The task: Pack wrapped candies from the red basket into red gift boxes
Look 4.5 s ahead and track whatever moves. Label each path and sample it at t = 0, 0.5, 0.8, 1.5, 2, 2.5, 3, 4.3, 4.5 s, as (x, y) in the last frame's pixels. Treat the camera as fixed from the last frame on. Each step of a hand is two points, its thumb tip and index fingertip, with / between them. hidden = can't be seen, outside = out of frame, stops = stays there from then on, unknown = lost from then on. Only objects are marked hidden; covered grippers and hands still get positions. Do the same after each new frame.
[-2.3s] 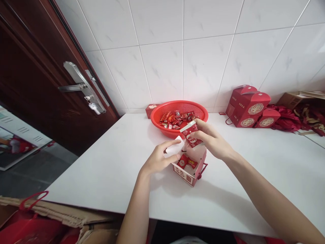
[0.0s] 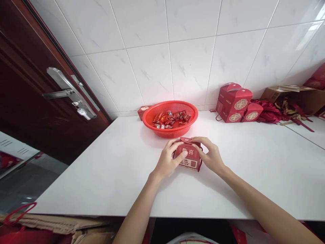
red gift box with double-happiness label: (188, 155) (188, 155) (186, 152) (186, 153) (192, 154) (203, 159) (249, 135) (242, 119) (243, 119)
left hand: (186, 151)/(186, 142) (186, 151)/(187, 142) (183, 148)/(183, 139) (179, 144)/(179, 137) (177, 129)/(177, 124) (201, 130)/(203, 119) (182, 171)/(184, 171) (190, 182)/(191, 182) (189, 181)/(190, 183)
right hand: (194, 144)/(190, 142) (201, 137)/(199, 141) (197, 150)/(197, 150) (214, 132)/(213, 132) (200, 128)/(202, 128) (194, 131)/(196, 135) (244, 109)/(247, 113) (241, 104)/(245, 102) (243, 112)/(249, 108)

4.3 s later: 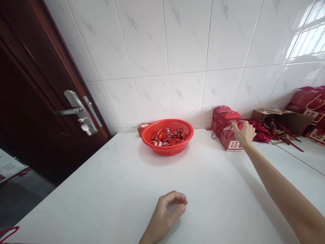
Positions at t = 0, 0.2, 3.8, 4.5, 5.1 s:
red gift box with gold emblem and cord handles: hidden hidden (177, 170) (187, 173) (185, 180)
left hand: (186, 204)/(187, 205) (184, 203)/(186, 205) (177, 146)/(176, 157) (187, 154)/(177, 154) (171, 161)/(175, 163)
right hand: (232, 124)/(235, 123) (234, 132)/(240, 128) (179, 188)/(184, 156) (195, 150)/(195, 150) (192, 157)/(190, 159)

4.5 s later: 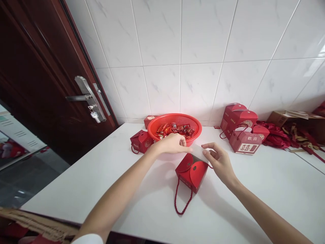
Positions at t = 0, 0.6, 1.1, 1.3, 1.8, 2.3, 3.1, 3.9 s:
red gift box with gold emblem and cord handles: (192, 172) (189, 179) (192, 185) (195, 184) (189, 174) (185, 173) (183, 163) (182, 165)
left hand: (193, 153)/(183, 151) (176, 158)/(180, 160) (183, 163)/(184, 162) (182, 163)/(189, 164) (177, 158)/(183, 160) (183, 181)/(182, 158) (183, 171)/(176, 147) (177, 161)/(173, 148)
right hand: (203, 149)/(203, 150) (199, 157)/(196, 158) (189, 166)/(190, 159) (186, 174)/(192, 158) (203, 161)/(203, 159) (197, 163)/(197, 167) (189, 167)/(191, 151) (193, 171)/(194, 150)

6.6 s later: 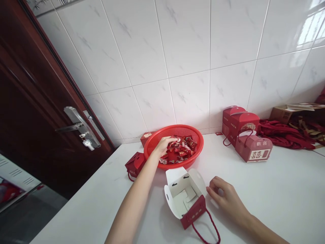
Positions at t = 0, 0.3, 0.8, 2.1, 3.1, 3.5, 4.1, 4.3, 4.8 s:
handful of wrapped candies: hidden hidden hidden hidden (184, 137) (190, 134) stops
left hand: (179, 139)/(176, 142) (179, 138)/(177, 140) (182, 140)/(176, 142) (179, 135)/(178, 134) (179, 133)/(179, 127) (177, 140)/(176, 137) (178, 151)/(180, 142) (177, 152)/(178, 147) (175, 142)/(173, 146)
right hand: (208, 186)/(215, 196) (207, 186)/(215, 197) (208, 186)/(216, 197) (176, 141)/(176, 140) (179, 128)/(181, 131) (189, 127)/(188, 128) (191, 127)/(192, 128) stops

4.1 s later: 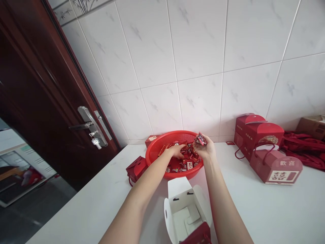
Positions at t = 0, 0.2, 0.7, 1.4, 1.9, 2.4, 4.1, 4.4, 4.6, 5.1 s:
handful of wrapped candies: (201, 140) (200, 140) (199, 142) (197, 143) (197, 143) (196, 143) (197, 142) (197, 142) (197, 143) (195, 144)
left hand: (183, 158)/(186, 148) (182, 159)/(183, 154) (180, 148)/(177, 152) (186, 165)/(187, 155) (187, 171)/(184, 165) (184, 168)/(184, 161) (177, 149)/(179, 145) (180, 151)/(177, 152) (178, 151)/(176, 152) (179, 146)/(177, 145)

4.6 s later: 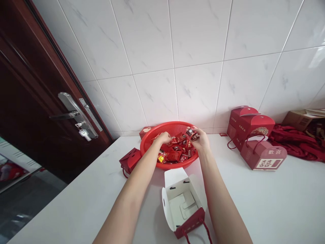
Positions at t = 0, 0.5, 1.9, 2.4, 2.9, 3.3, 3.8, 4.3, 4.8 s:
red gift box with gold emblem and cord handles: (183, 204) (183, 204) (183, 204) (183, 204) (183, 204) (189, 209) (191, 210) (188, 212) (184, 206)
handful of wrapped candies: (193, 134) (191, 136) (188, 169) (178, 223) (178, 223) (178, 223) hidden hidden hidden
left hand: (173, 143)/(171, 143) (174, 138)/(172, 137) (176, 191)/(177, 182) (169, 194)/(171, 184) (169, 196)/(172, 186) (172, 206)/(177, 188) (178, 234)/(185, 184) (183, 219)/(187, 187) (182, 215)/(184, 198)
right hand: (192, 129)/(194, 126) (191, 131)/(193, 127) (182, 160)/(181, 159) (178, 170)/(185, 175) (179, 172)/(179, 176) (198, 222)/(195, 195) (204, 201)/(208, 184) (201, 216)/(192, 205) (202, 203)/(204, 200)

